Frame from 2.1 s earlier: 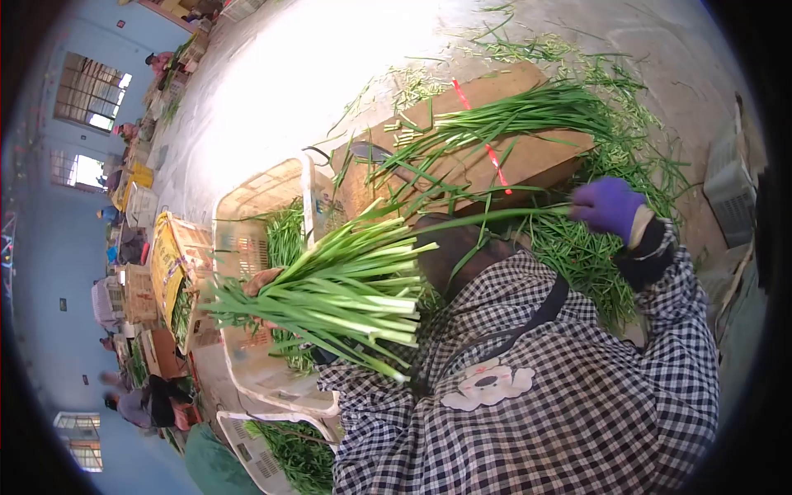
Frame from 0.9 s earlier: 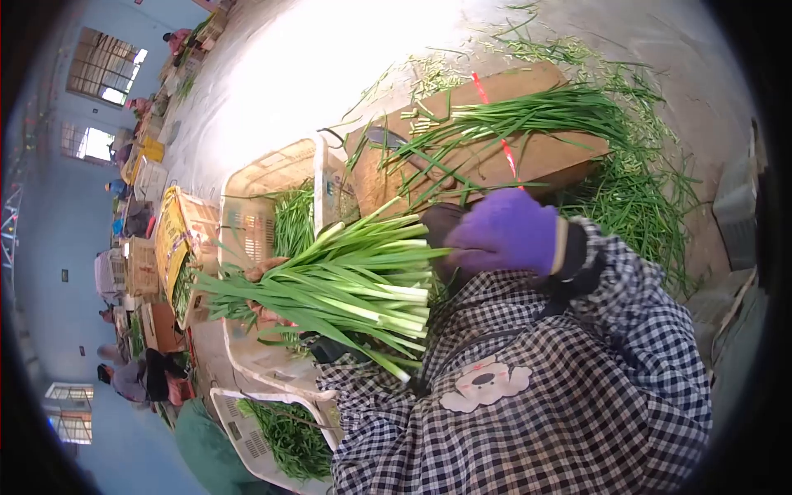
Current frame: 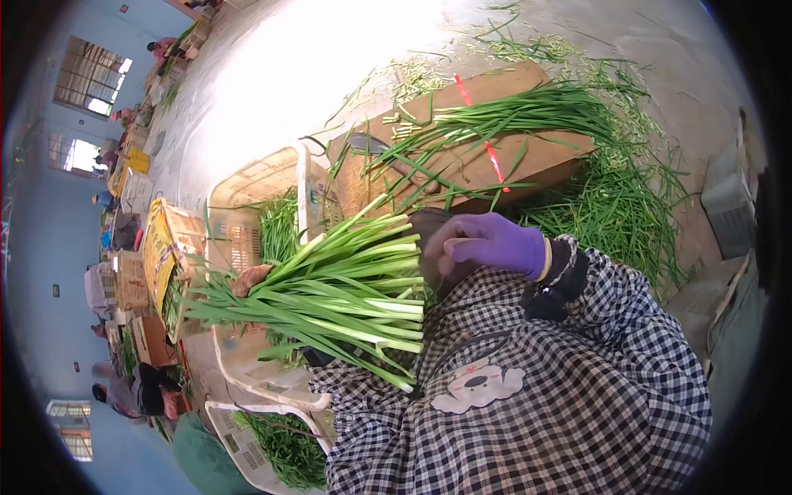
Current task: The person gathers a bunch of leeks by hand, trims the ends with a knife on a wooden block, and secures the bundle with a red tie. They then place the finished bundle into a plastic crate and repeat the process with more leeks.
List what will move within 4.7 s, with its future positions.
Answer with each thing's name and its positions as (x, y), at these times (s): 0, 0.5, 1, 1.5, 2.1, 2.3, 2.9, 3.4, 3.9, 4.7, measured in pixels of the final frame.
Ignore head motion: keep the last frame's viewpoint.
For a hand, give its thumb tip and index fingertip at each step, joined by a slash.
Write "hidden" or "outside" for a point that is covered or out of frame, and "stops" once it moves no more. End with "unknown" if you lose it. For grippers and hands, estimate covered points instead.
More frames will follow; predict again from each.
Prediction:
bunch of green leeks: (319, 287) (328, 286) (304, 297) (320, 295) (313, 291) (318, 289) (314, 256) (327, 264) (303, 271) (303, 273)
left hand: (249, 296)/(265, 294) (250, 305)/(243, 287) (236, 299)/(229, 301) (234, 296)/(242, 285) (241, 303)/(245, 296) (249, 302)/(247, 287) (250, 276)/(248, 266) (260, 259)/(258, 249) (274, 257)/(250, 257) (269, 271)/(260, 261)
right hand: (447, 253)/(436, 253) (433, 257)/(435, 253) (615, 245)/(621, 237) (459, 267)/(459, 275) (393, 295)/(404, 277) (382, 282)/(399, 280) (516, 243)/(510, 209) (422, 277)/(421, 252) (392, 256)/(401, 236) (420, 263)/(405, 229)

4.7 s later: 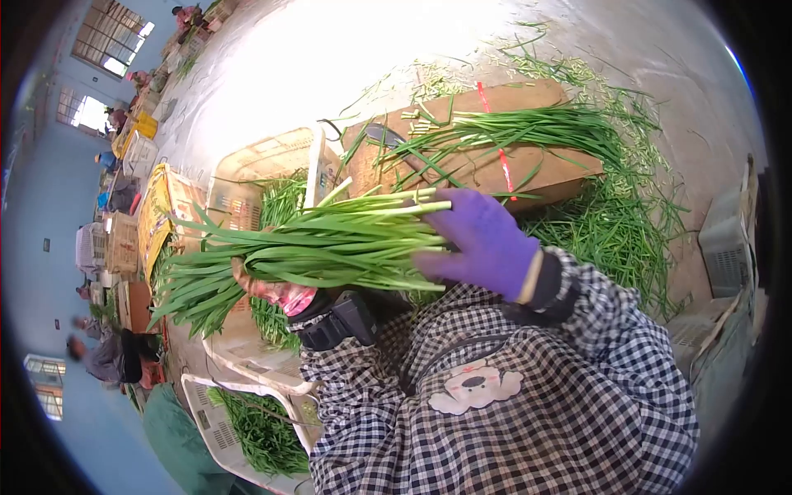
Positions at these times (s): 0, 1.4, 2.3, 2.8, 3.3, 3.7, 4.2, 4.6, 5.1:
bunch of green leeks: (309, 250) (302, 259) (291, 283) (347, 304) (402, 248) (391, 259) (370, 285) (368, 289) (353, 307)
left hand: (276, 243)/(266, 232) (220, 285)/(222, 277) (205, 304)/(208, 293) (366, 302)/(350, 285) (354, 321)/(343, 292) (357, 264)/(357, 238) (292, 235)/(315, 213) (322, 228)/(341, 209) (314, 253)/(314, 224)
right hand: (433, 252)/(423, 216) (501, 285)/(483, 236) (450, 275)/(440, 276) (446, 210)/(365, 230) (422, 218)/(381, 223) (399, 249)/(378, 239) (385, 284)/(370, 274) (371, 301)/(344, 291) (397, 218)/(361, 223)

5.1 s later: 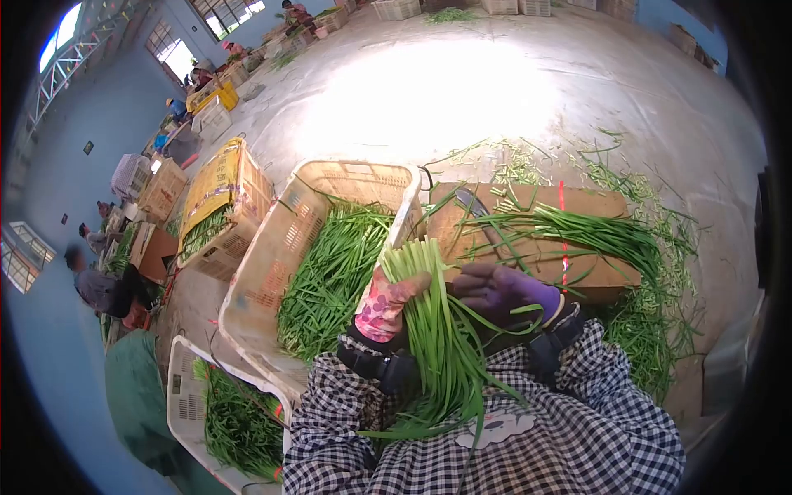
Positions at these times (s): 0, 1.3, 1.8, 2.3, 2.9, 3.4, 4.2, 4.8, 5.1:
bunch of green leeks: (436, 337) (443, 344) (442, 345) (444, 335) (452, 339) (457, 366) (343, 216) (585, 128) (652, 191)
left hand: (423, 280)/(424, 257) (441, 301)/(438, 261) (434, 314)/(438, 268) (452, 307)/(454, 264) (442, 284)/(457, 273) (426, 289)/(439, 273) (358, 188)/(306, 124) (552, 176)/(520, 105) (521, 265)/(514, 210)
right hand: (503, 274)/(463, 270) (424, 206)/(415, 213) (646, 102)/(649, 118) (454, 292)/(478, 278) (491, 281)/(467, 243) (414, 337)/(386, 307) (405, 281)/(411, 142) (601, 158)/(608, 130) (648, 205)/(656, 187)

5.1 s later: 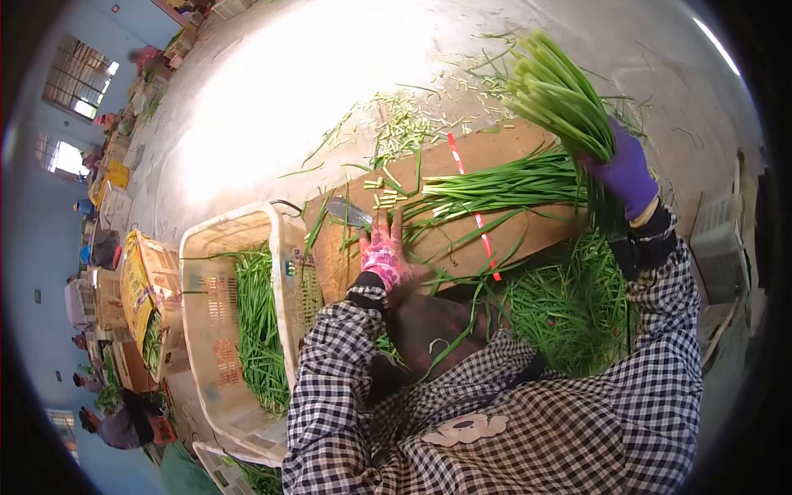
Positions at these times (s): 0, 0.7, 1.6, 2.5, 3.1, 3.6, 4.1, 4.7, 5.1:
bunch of green leeks: (582, 130) (528, 170) (498, 179) stops
bunch of green leeks: hidden hidden hidden (274, 305) (309, 279) (305, 285) (275, 300) (258, 325) (263, 314)
knife with wooden handle: (366, 223) (357, 246) (349, 243) stops
left hand: (428, 270)/(395, 208) (320, 237)/(310, 237) (466, 192)/(465, 179) (275, 310)/(260, 294) (313, 288)/(294, 277) (303, 290)/(287, 281) (297, 303)/(274, 297) (239, 307)/(230, 291) (241, 301)/(242, 297)
right hand: (580, 154)/(588, 122) (526, 161)/(517, 149) (497, 189)/(476, 142) (404, 193)/(399, 168) (309, 253)/(300, 242) (263, 247)/(265, 240) (230, 299)/(243, 256) (236, 303)/(235, 296) (233, 281)/(236, 276)

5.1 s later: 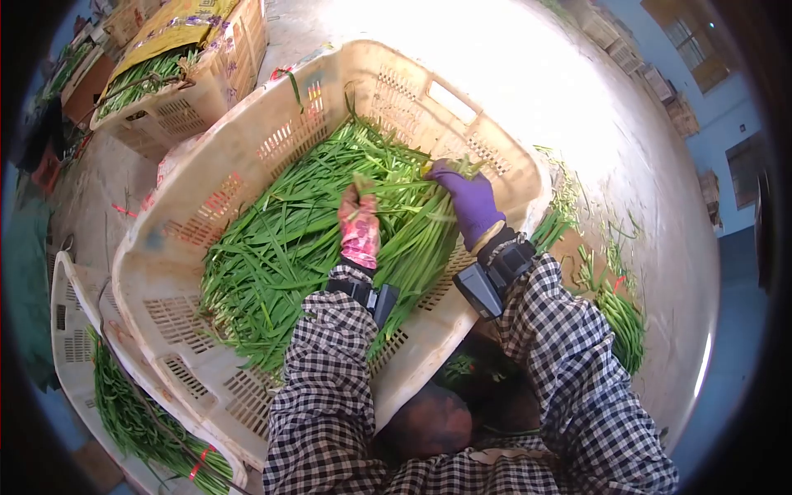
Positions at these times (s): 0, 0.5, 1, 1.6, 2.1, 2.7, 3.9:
bunch of green leeks: (418, 247) (633, 125) (645, 341) (480, 313) (445, 324) (435, 326) (637, 350)
knife with wooden handle: (546, 276) (546, 276) (552, 282) (560, 290) (580, 291) (555, 297) hidden
left hand: (370, 187)/(364, 177) (323, 202)/(313, 209) (609, 328)/(694, 240) (537, 307)/(537, 285) (525, 305)/(519, 296) (518, 304)/(513, 298) (652, 342)/(639, 304)

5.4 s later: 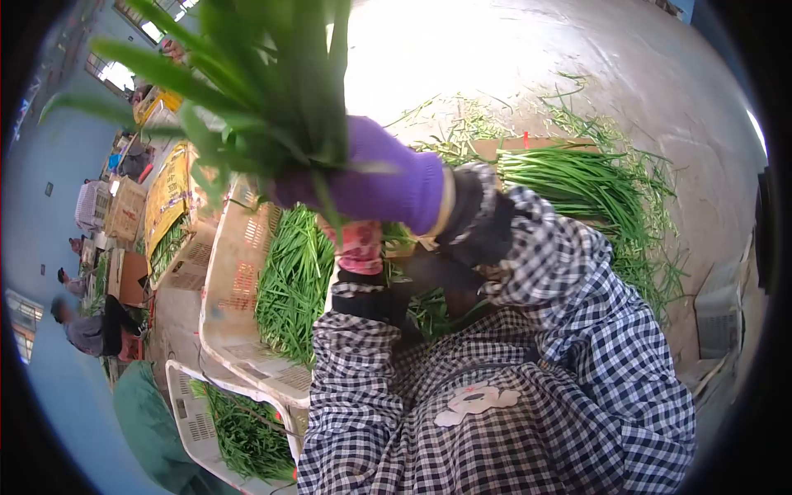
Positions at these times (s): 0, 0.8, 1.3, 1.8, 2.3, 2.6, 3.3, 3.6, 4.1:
bunch of green leeks: (278, 99) (311, 268) (357, 249) (365, 256) (404, 266) (357, 266) (361, 280) (384, 274) (364, 281)
left hand: (364, 189)/(325, 182) (289, 256)/(283, 245) (270, 245)/(275, 248) (258, 230)/(266, 239) (332, 228)/(341, 212) (256, 258)/(259, 249) (258, 247)/(260, 248) (278, 267)/(285, 266) (265, 258)/(268, 261)
right hand: (292, 175)/(264, 138) (396, 243)/(386, 194) (591, 312)/(583, 306) (516, 320)/(503, 335) (514, 269)/(523, 184) (514, 296)/(511, 310) (545, 327)/(536, 333) (553, 295)/(555, 239) (563, 294)/(562, 278)

